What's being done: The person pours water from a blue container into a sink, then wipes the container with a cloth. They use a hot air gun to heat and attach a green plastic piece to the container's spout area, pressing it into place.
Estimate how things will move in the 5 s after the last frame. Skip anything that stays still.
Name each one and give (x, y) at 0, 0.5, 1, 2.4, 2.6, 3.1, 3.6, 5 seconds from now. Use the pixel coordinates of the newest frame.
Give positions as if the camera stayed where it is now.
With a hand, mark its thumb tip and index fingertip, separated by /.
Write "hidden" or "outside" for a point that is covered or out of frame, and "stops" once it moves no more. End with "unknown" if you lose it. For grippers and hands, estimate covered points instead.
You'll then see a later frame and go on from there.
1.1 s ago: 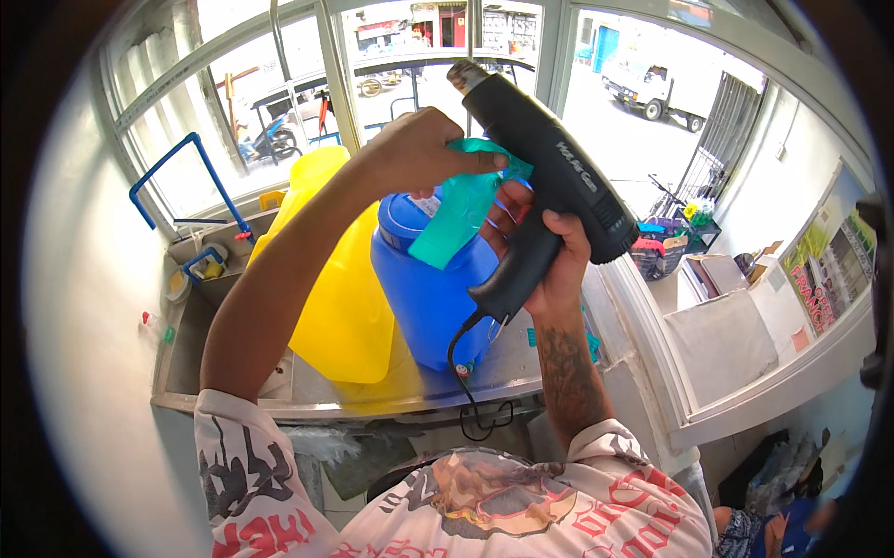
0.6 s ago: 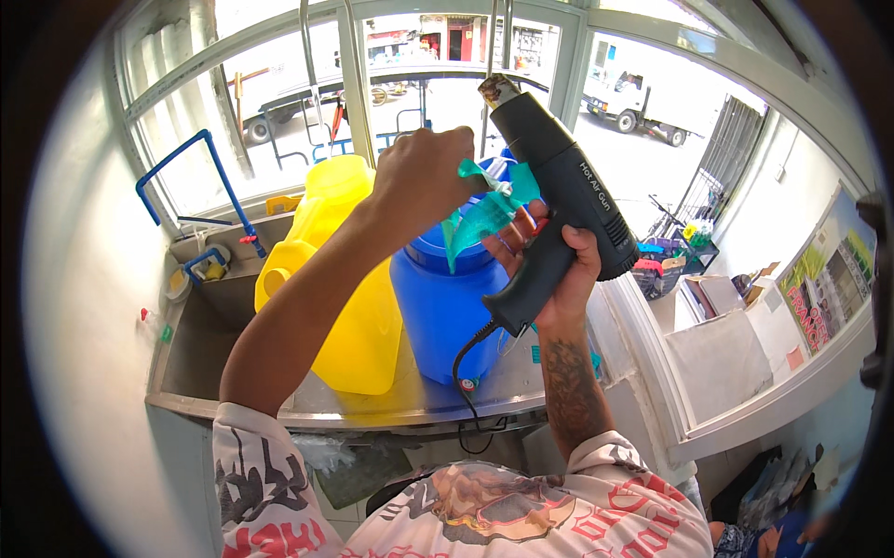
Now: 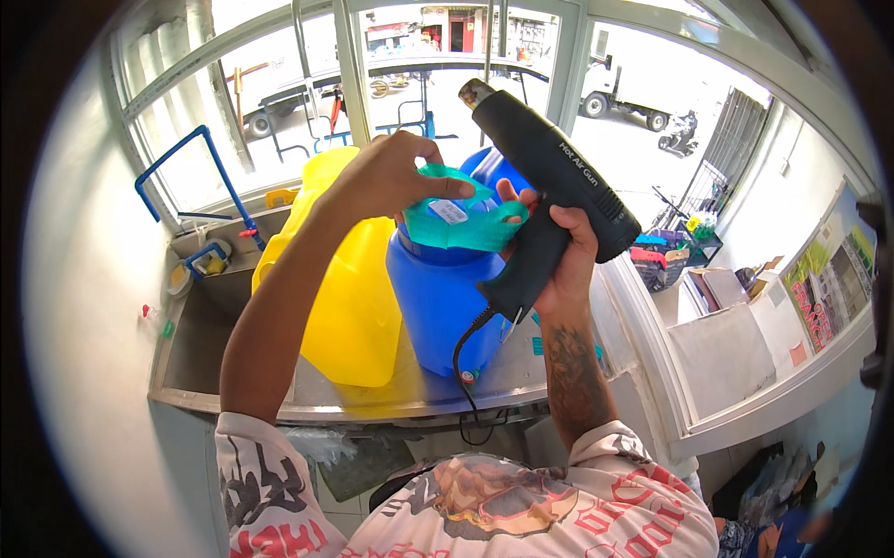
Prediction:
black hot air gun: (555, 181) (572, 183) (565, 180) (542, 173) (544, 177) (546, 178) (545, 182) (646, 241)
green plastic seal band: (461, 216) (476, 217) (474, 201) (450, 200) (450, 196) (453, 200) (454, 196) (453, 230)
left hand: (470, 194)/(436, 181) (471, 205)/(470, 173) (439, 197)/(445, 170) (436, 191)/(409, 187) (437, 186)/(417, 187) (418, 195)/(410, 194) (405, 211)/(420, 183) (428, 222)/(475, 199)
right hand: (558, 209)/(528, 194) (577, 219)/(548, 201) (565, 215)/(538, 197) (541, 204)/(515, 198) (543, 205)/(517, 201) (546, 207)/(521, 206) (545, 210)/(521, 201) (635, 278)/(612, 252)

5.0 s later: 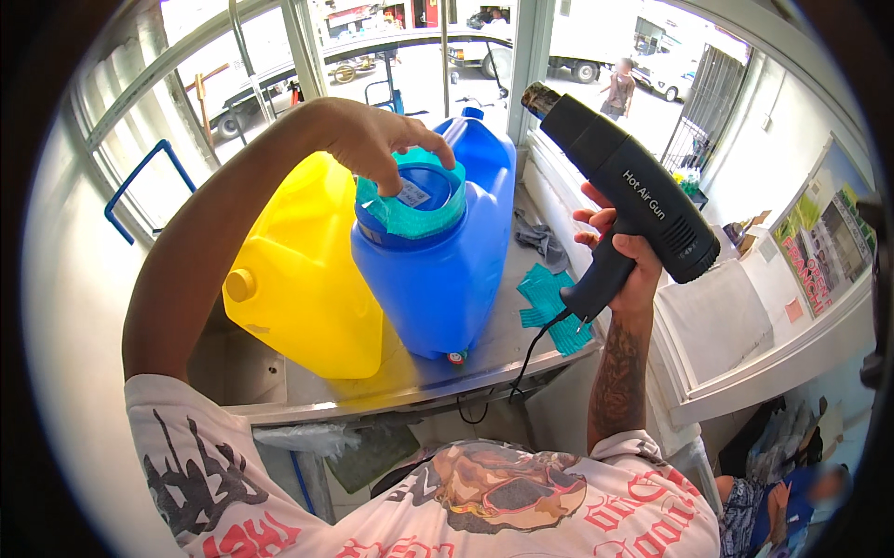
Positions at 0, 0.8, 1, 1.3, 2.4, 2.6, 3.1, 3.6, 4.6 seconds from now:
black hot air gun: (629, 193) (633, 196) (632, 192) (624, 194) (585, 209) (583, 209) (591, 207) (609, 216) (612, 225)
green plastic seal band: (412, 198) (416, 202) (417, 207) (409, 203) (394, 207) (402, 207) (405, 203) (420, 201) (391, 206)
left hand: (383, 192)/(435, 162) (442, 189)/(449, 149) (448, 222)/(453, 158) (431, 139)/(433, 124) (419, 255)/(325, 199) (425, 249)/(320, 197) (440, 239)/(311, 176) (447, 240)/(434, 109) (418, 236)/(301, 191)
right hand: (618, 235)/(591, 207) (632, 248)/(603, 219) (633, 248)/(602, 217) (624, 250)/(593, 216) (593, 267)/(564, 237) (592, 266)/(561, 240) (595, 266)/(568, 233) (614, 272)/(583, 239) (627, 285)/(592, 258)

